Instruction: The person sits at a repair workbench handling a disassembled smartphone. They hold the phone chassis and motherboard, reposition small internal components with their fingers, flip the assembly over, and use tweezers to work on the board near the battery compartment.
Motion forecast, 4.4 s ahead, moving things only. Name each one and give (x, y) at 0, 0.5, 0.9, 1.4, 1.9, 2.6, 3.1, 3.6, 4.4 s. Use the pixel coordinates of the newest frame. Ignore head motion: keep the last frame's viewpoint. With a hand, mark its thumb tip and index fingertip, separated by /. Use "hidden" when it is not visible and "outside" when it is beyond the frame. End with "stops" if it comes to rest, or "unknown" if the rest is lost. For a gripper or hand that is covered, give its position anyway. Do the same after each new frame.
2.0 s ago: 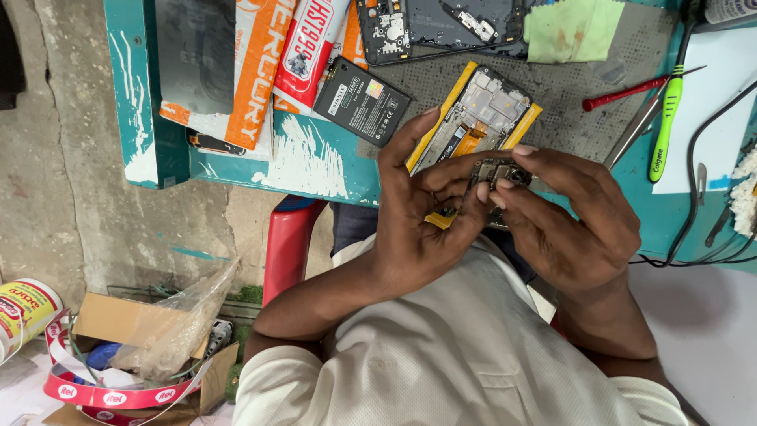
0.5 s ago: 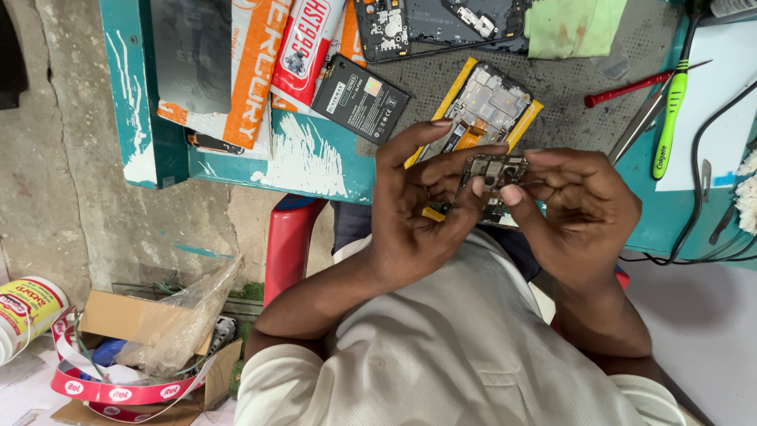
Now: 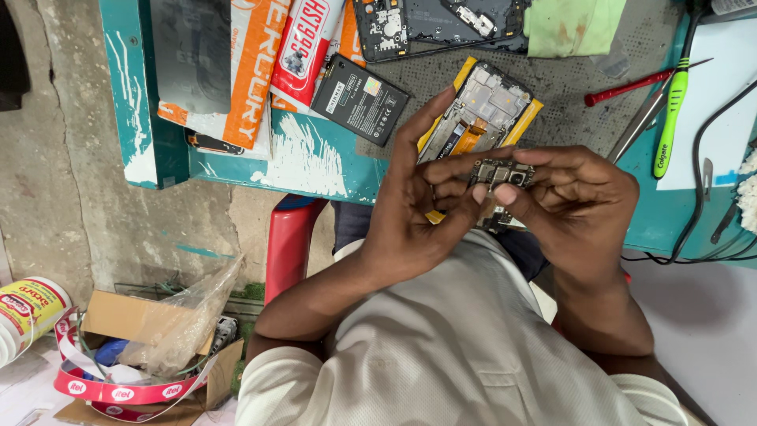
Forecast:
phone motherboard: (500, 181) (498, 185) (484, 171) (351, 136) (348, 143) (385, 141) (434, 159) (473, 186) (471, 194)
left hand: (480, 191)/(438, 97) (479, 199)/(433, 107) (459, 174)/(398, 89) (336, 121)/(245, 74) (334, 140)/(268, 110) (369, 149)/(316, 96) (419, 168)/(387, 112) (451, 186)/(439, 122) (459, 194)/(426, 113)
right hand: (507, 188)/(519, 154) (504, 191)/(515, 157) (510, 173)/(525, 133) (540, 111)/(553, 93) (567, 77)/(572, 63) (447, 170)/(451, 164) (487, 166)/(491, 157) (477, 192)/(476, 186) (479, 199)/(486, 182)

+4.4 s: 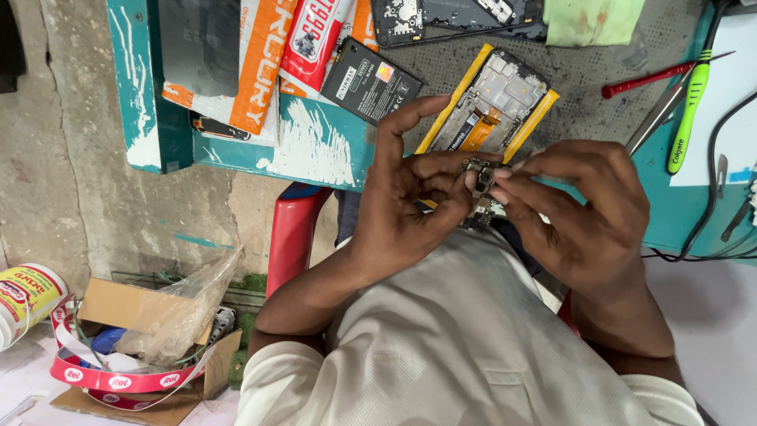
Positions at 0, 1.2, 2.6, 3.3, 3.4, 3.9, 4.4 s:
left hand: (470, 186)/(438, 102) (478, 198)/(438, 118) (470, 172)/(432, 89) (471, 184)/(443, 93) (473, 184)/(445, 96) (474, 184)/(435, 103) (478, 195)/(437, 109)
right hand: (491, 191)/(499, 174) (507, 187)/(506, 182) (514, 171)/(526, 151) (498, 182)/(492, 162) (499, 184)/(495, 167) (507, 189)/(510, 176) (503, 200)/(511, 182)

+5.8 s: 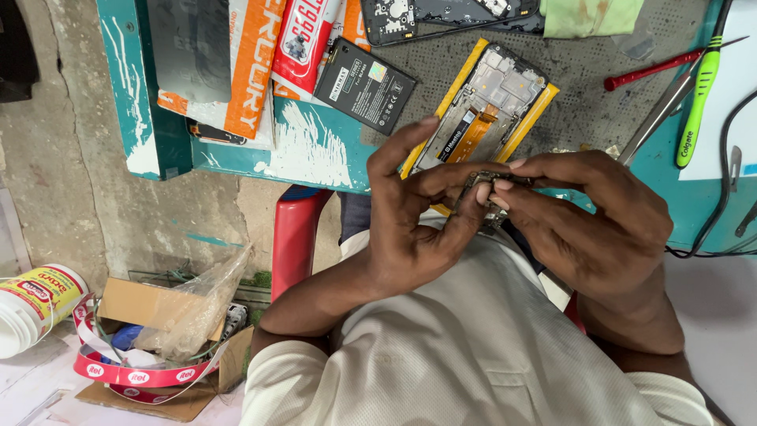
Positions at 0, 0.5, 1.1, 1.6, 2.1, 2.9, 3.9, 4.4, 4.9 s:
phone motherboard: (494, 193) (489, 179) (506, 154) (510, 163) (507, 168) (532, 170) (525, 164) (525, 167) (528, 180)
left hand: (482, 191)/(427, 130) (468, 159)/(412, 78) (473, 171)/(434, 84) (480, 172)/(485, 174) (475, 178)/(461, 204) (489, 180)/(494, 194) (489, 186)/(476, 185) (490, 186)/(465, 192) (488, 215)/(472, 207)
right hand: (500, 198)/(503, 184) (515, 163)/(528, 131) (542, 154)/(556, 138) (550, 160)/(565, 137) (546, 166)/(560, 148) (512, 186)/(537, 146) (521, 180)/(520, 167) (512, 191)/(514, 179) (513, 197)/(518, 176)

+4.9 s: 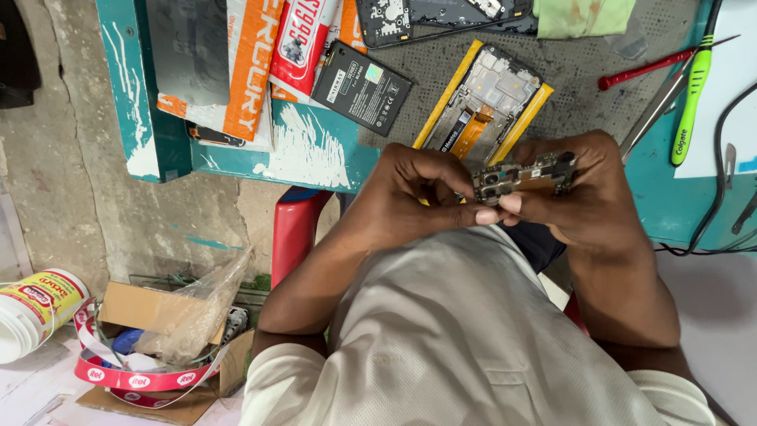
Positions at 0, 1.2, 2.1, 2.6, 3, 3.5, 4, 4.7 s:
phone motherboard: (524, 180) (500, 187) (488, 185) (490, 180) (576, 132) (572, 131) (590, 112) (551, 141)
left hand: (486, 215)/(469, 207) (459, 179)/(436, 194) (457, 186)/(446, 197) (465, 188)/(440, 200) (480, 197)/(443, 135) (468, 184)/(462, 121) (489, 157)/(498, 136) (468, 175)/(498, 149)
right hand: (510, 197)/(514, 176) (541, 170)/(536, 164) (525, 190)/(521, 176) (522, 195)/(527, 171) (591, 165)/(616, 142) (581, 156)/(597, 148) (600, 136)/(610, 128) (581, 159)/(588, 147)

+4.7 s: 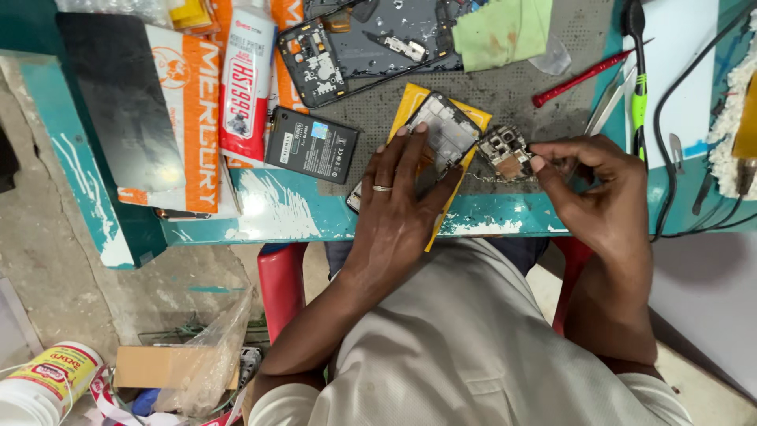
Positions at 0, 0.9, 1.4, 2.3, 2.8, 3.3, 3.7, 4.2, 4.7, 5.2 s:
phone motherboard: (506, 153) (506, 144) (506, 144) (506, 144) (506, 144) (506, 144) (506, 144) (509, 149) (467, 118) (435, 125)
green and black toothbrush: (639, 95) (544, 185) (494, 168) (501, 140) (506, 167) (539, 167) (641, 123) (615, 124) stops
left hand: (435, 196)/(460, 166) (431, 192)/(464, 169) (425, 189)/(454, 163) (426, 189)/(456, 164) (424, 188)/(456, 166) (423, 187)/(455, 163) (419, 190)/(453, 168) (413, 191)/(461, 159) (424, 196)/(462, 160) (433, 195)/(459, 167)
right hand: (541, 160)/(546, 149) (529, 162)/(526, 143) (490, 152)/(487, 140) (495, 129)/(491, 114) (508, 143)/(508, 135) (516, 156)/(523, 147) (604, 135)/(610, 114) (516, 182)/(533, 159) (493, 156)/(510, 134) (447, 155)/(453, 105)

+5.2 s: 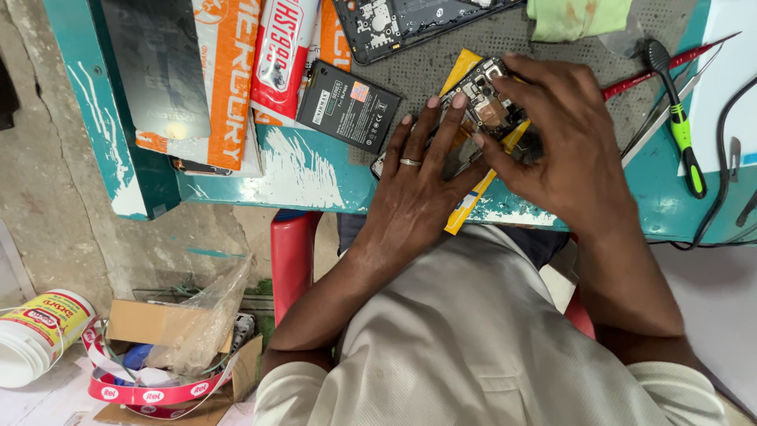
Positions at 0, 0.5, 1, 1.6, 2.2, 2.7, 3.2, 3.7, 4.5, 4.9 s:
phone motherboard: (488, 99) (487, 105) (487, 92) (491, 101) (485, 100) (545, 113) (524, 169) (514, 184) (495, 208) (492, 191)
phone chassis with orange flex cable: (447, 125) (447, 126) (446, 123) (455, 126) (447, 124) (496, 139) (486, 204) (487, 216) (485, 217) (485, 224)
left hand: (460, 179)/(492, 152) (454, 176)/(496, 149) (459, 175)/(493, 153) (461, 177)/(465, 110) (457, 174)/(486, 111) (492, 189)/(530, 136) (471, 154)/(479, 127) (476, 180)/(476, 167) (502, 215)/(487, 189) (497, 202)/(487, 180)
right hand: (484, 137)/(502, 82) (489, 137)/(482, 71) (486, 133)/(472, 96) (532, 148)/(498, 122) (552, 125)/(538, 91) (545, 164)/(595, 87) (536, 175)/(571, 111) (533, 191)/(545, 141) (527, 214)/(537, 165) (529, 181)/(528, 148)

